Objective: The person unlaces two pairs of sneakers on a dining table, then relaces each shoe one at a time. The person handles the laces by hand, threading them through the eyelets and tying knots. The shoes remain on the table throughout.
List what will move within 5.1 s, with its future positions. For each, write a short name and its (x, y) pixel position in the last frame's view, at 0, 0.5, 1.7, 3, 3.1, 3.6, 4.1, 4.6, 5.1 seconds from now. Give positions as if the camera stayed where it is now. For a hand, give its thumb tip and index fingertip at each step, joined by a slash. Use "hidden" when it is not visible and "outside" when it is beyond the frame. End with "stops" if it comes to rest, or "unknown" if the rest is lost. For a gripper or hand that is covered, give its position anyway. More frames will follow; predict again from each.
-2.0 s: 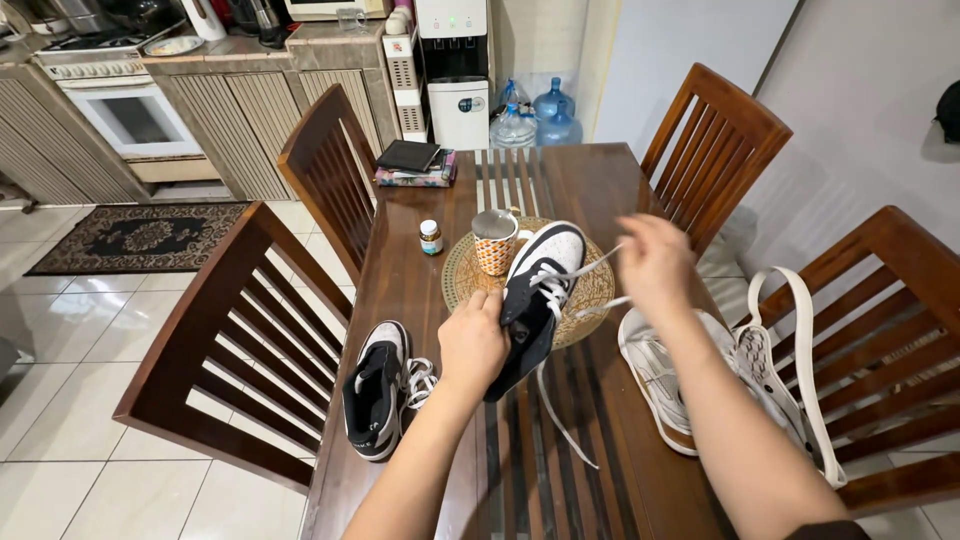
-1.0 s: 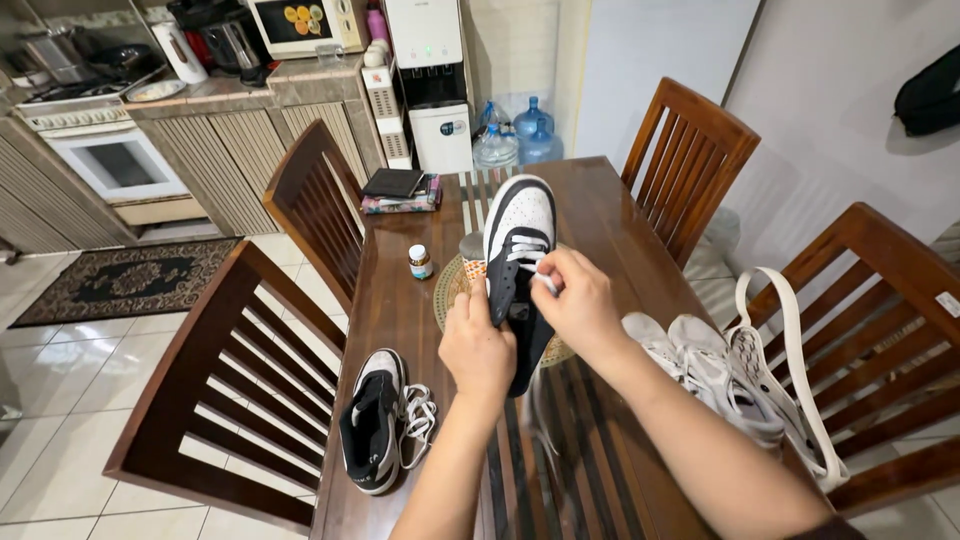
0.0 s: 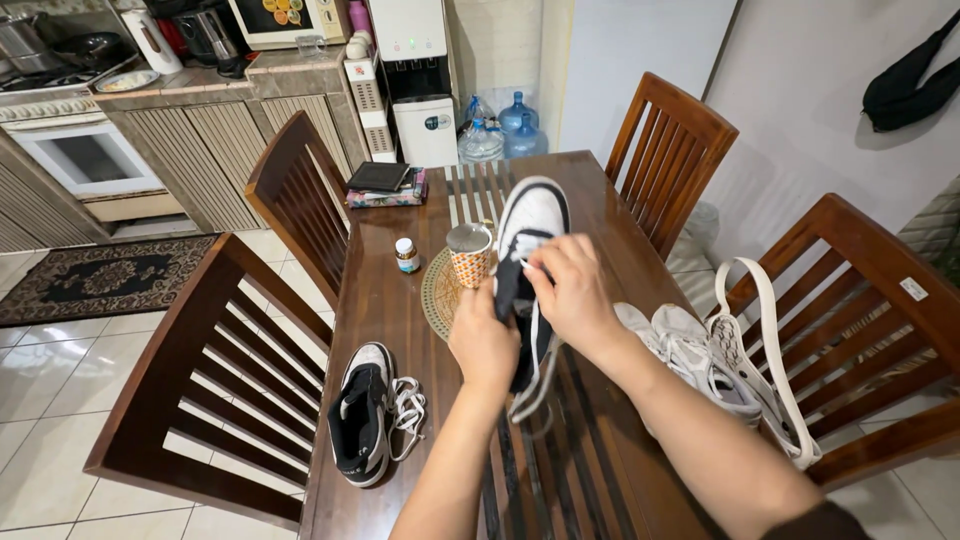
black and white sneaker: (525, 278) (504, 358) (518, 274) (530, 272) (533, 275) (527, 292) (515, 288) (521, 281) (506, 299)
white shoelace: (531, 262) (536, 343) (531, 255) (544, 256) (548, 257) (528, 310) (522, 333) (545, 267) (568, 272)
left hand: (502, 312)/(492, 279) (452, 384)/(463, 352) (482, 309)/(483, 276) (494, 314)/(494, 278) (493, 315)/(493, 278) (494, 329)/(495, 295) (483, 329)/(480, 290) (481, 324)/(482, 284) (472, 337)/(470, 303)
right hand: (532, 273)/(538, 268) (664, 270)/(634, 255) (553, 269)/(559, 271) (573, 223)/(569, 215) (574, 234)/(569, 219) (540, 253)/(538, 247) (526, 270)/(516, 253) (587, 205)/(586, 200) (734, 106)/(720, 115)

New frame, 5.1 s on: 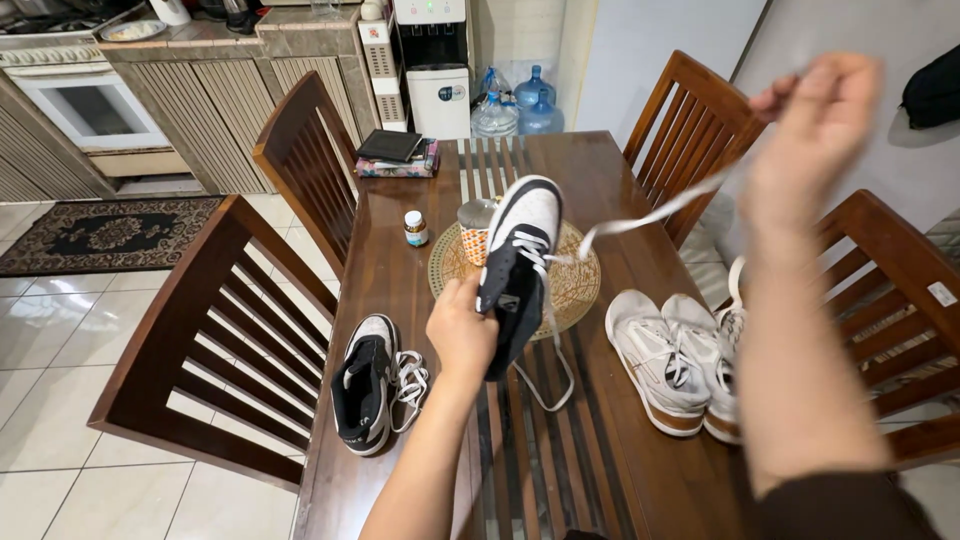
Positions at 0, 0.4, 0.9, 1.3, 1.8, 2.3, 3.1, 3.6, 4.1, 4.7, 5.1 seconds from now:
black and white sneaker: (518, 270) (538, 256) (533, 304) (518, 311) (522, 296) (512, 297) (534, 351) (529, 367) (513, 324) (517, 321) (506, 349)
white shoelace: (585, 245) (552, 238) (563, 297) (538, 300) (547, 281) (517, 334) (545, 369) (550, 365) (520, 345) (540, 327) (535, 350)
left hand: (481, 306)/(482, 271) (502, 301)/(500, 261) (489, 338)/(494, 298) (473, 346)/(480, 309) (472, 331)/(478, 298) (474, 342)/(471, 310) (482, 377)/(491, 340) (487, 382)/(500, 350) (465, 362)/(473, 321) (460, 359)/(476, 314) (451, 372)/(475, 332)
right hand: (783, 75)/(767, 84) (550, 254)/(556, 241) (573, 271)/(566, 253) (552, 284)/(551, 276) (573, 190)/(573, 208) (501, 462)/(497, 449) (570, 330)/(572, 332) (570, 307)/(575, 300) (568, 308)/(565, 299) (570, 291)/(570, 281) (621, 298)/(617, 295)

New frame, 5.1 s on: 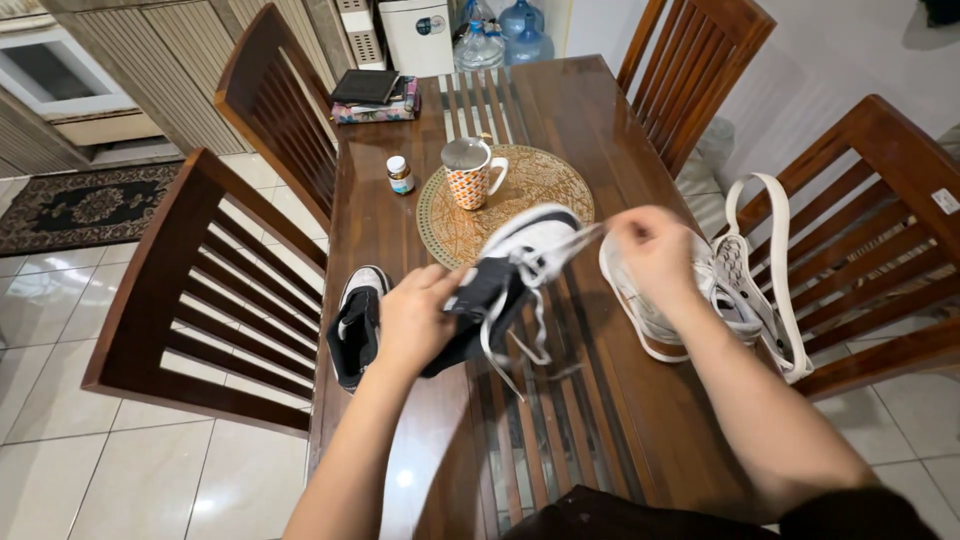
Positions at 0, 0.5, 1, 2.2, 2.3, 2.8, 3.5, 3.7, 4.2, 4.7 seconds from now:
black and white sneaker: (498, 285) (518, 311) (519, 321) (523, 293) (522, 292) (501, 282) (534, 268) (535, 276) (545, 264) (498, 242)
white shoelace: (528, 285) (552, 321) (564, 326) (563, 280) (560, 278) (540, 280) (554, 331) (541, 369) (542, 267) (509, 318)
left hand: (445, 312)/(465, 270) (480, 313)/(504, 283) (494, 314)/(511, 286) (477, 300)/(495, 269) (481, 298)/(495, 269) (448, 298)/(463, 262) (483, 307)/(491, 261) (495, 313)/(499, 269) (509, 301)/(505, 278) (472, 274)/(464, 255)
right hand: (612, 225)/(608, 222) (576, 283)/(571, 274) (579, 295)/(577, 284) (613, 207)/(613, 202) (643, 197)/(642, 194) (719, 205)/(714, 209) (551, 265)/(565, 254) (556, 261)/(563, 259) (532, 283)/(535, 259) (522, 468)/(467, 440)

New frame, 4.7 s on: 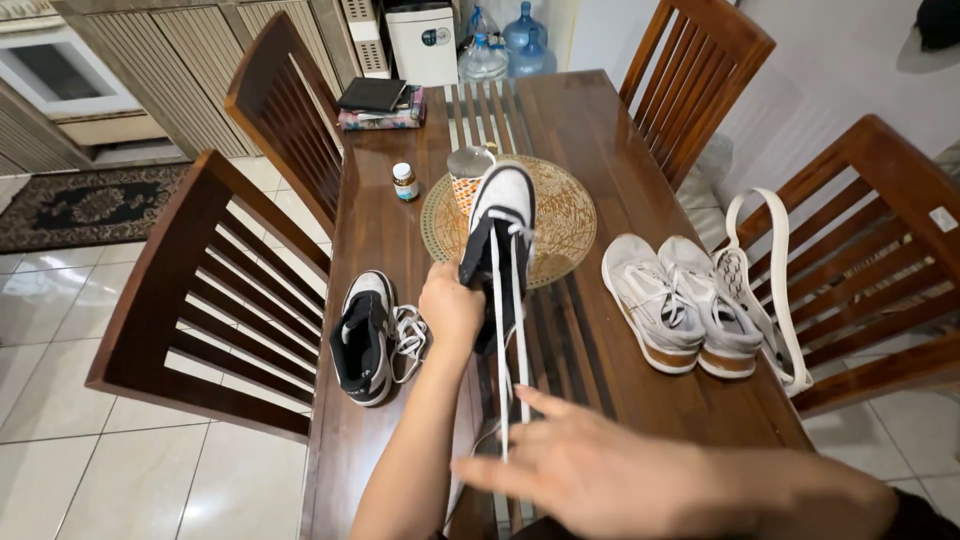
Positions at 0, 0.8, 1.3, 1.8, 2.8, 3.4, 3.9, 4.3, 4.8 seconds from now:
black and white sneaker: (498, 247) (528, 246) (533, 247) (546, 241) (518, 302) (532, 283) (477, 297) (528, 290) (469, 315)
white shoelace: (510, 322) (522, 314) (520, 327) (516, 380) (627, 243) (571, 287) (600, 283) (559, 296) (734, 173)
left hand: (471, 278)/(463, 260) (493, 293)/(489, 259) (495, 290)/(493, 255) (508, 301)/(503, 265) (477, 333)/(483, 302) (488, 322)/(493, 284) (445, 326)/(442, 297) (488, 323)/(489, 285) (438, 341)/(432, 318)
right hand: (518, 473)/(464, 443) (551, 266)/(556, 249) (517, 473)/(509, 452) (518, 323)/(537, 313) (730, 72)/(713, 61) (578, 266)/(585, 261) (764, 136)/(794, 127) (549, 258)/(565, 253) (787, 92)/(784, 105)

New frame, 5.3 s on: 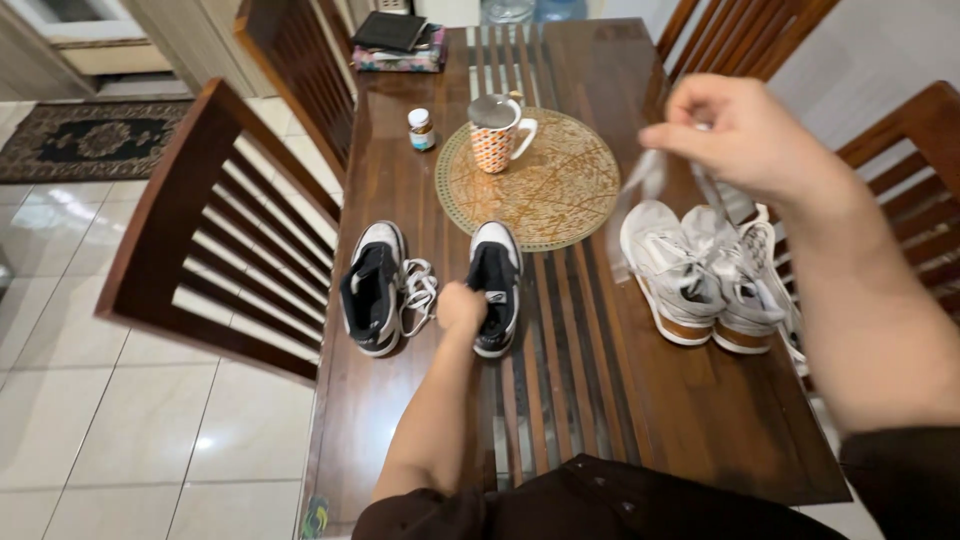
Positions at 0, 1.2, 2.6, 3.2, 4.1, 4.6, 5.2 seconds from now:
black and white sneaker: (495, 288) (491, 288) (491, 288) (484, 281) (467, 251) (467, 251) (472, 240)
black and white sneaker: (374, 288) (374, 288) (374, 288) (354, 266) (370, 253) (360, 255) (369, 243)
white shoelace: (653, 172) (533, 223) (537, 289) (526, 263) (506, 256) (502, 247) (501, 216)
left hand: (483, 292)/(467, 293) (435, 156)/(451, 182) (396, 341)/(353, 324) (398, 328)/(344, 300) (435, 285)/(431, 288) (426, 256)/(421, 250) (359, 268)/(357, 240)
right hand: (658, 138)/(679, 147) (553, 221)/(550, 236) (533, 305)/(529, 281) (492, 300)/(517, 264) (505, 302)/(510, 290) (513, 243)/(512, 231) (508, 240)/(509, 212)

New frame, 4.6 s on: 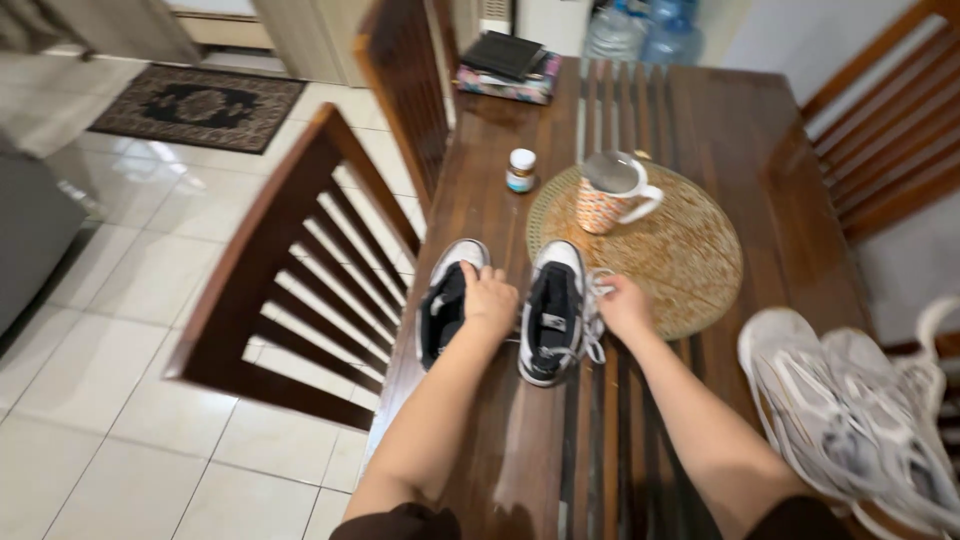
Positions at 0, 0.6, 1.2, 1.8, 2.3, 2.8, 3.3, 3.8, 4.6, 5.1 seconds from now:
black and white sneaker: (554, 312) (565, 300) (555, 306) (589, 315) stops
black and white sneaker: (447, 303) (463, 295) (467, 292) (492, 296) stops
white shoelace: (594, 312) (612, 286) (589, 308) (626, 314) stops
white sneaker with brown sole: (802, 402) (802, 402) (802, 402) (793, 383) (776, 388) (838, 423) (819, 412) (791, 409) (717, 399) (722, 400)
left hand: (508, 303)/(503, 292) (437, 306)/(440, 271) (438, 293)/(431, 252) (816, 414)/(816, 384) (782, 379)/(771, 377) (845, 378)/(845, 362) (827, 406)/(822, 395) (809, 388)/(806, 381) (703, 373)/(699, 366) (603, 368)/(574, 367)
right hand: (601, 302)/(602, 287) (598, 300)/(606, 268) (603, 305)/(605, 272) (846, 379)/(843, 366) (813, 388)/(802, 367) (844, 402)/(845, 390) outside (811, 403)/(818, 397) (754, 382)/(747, 382) outside

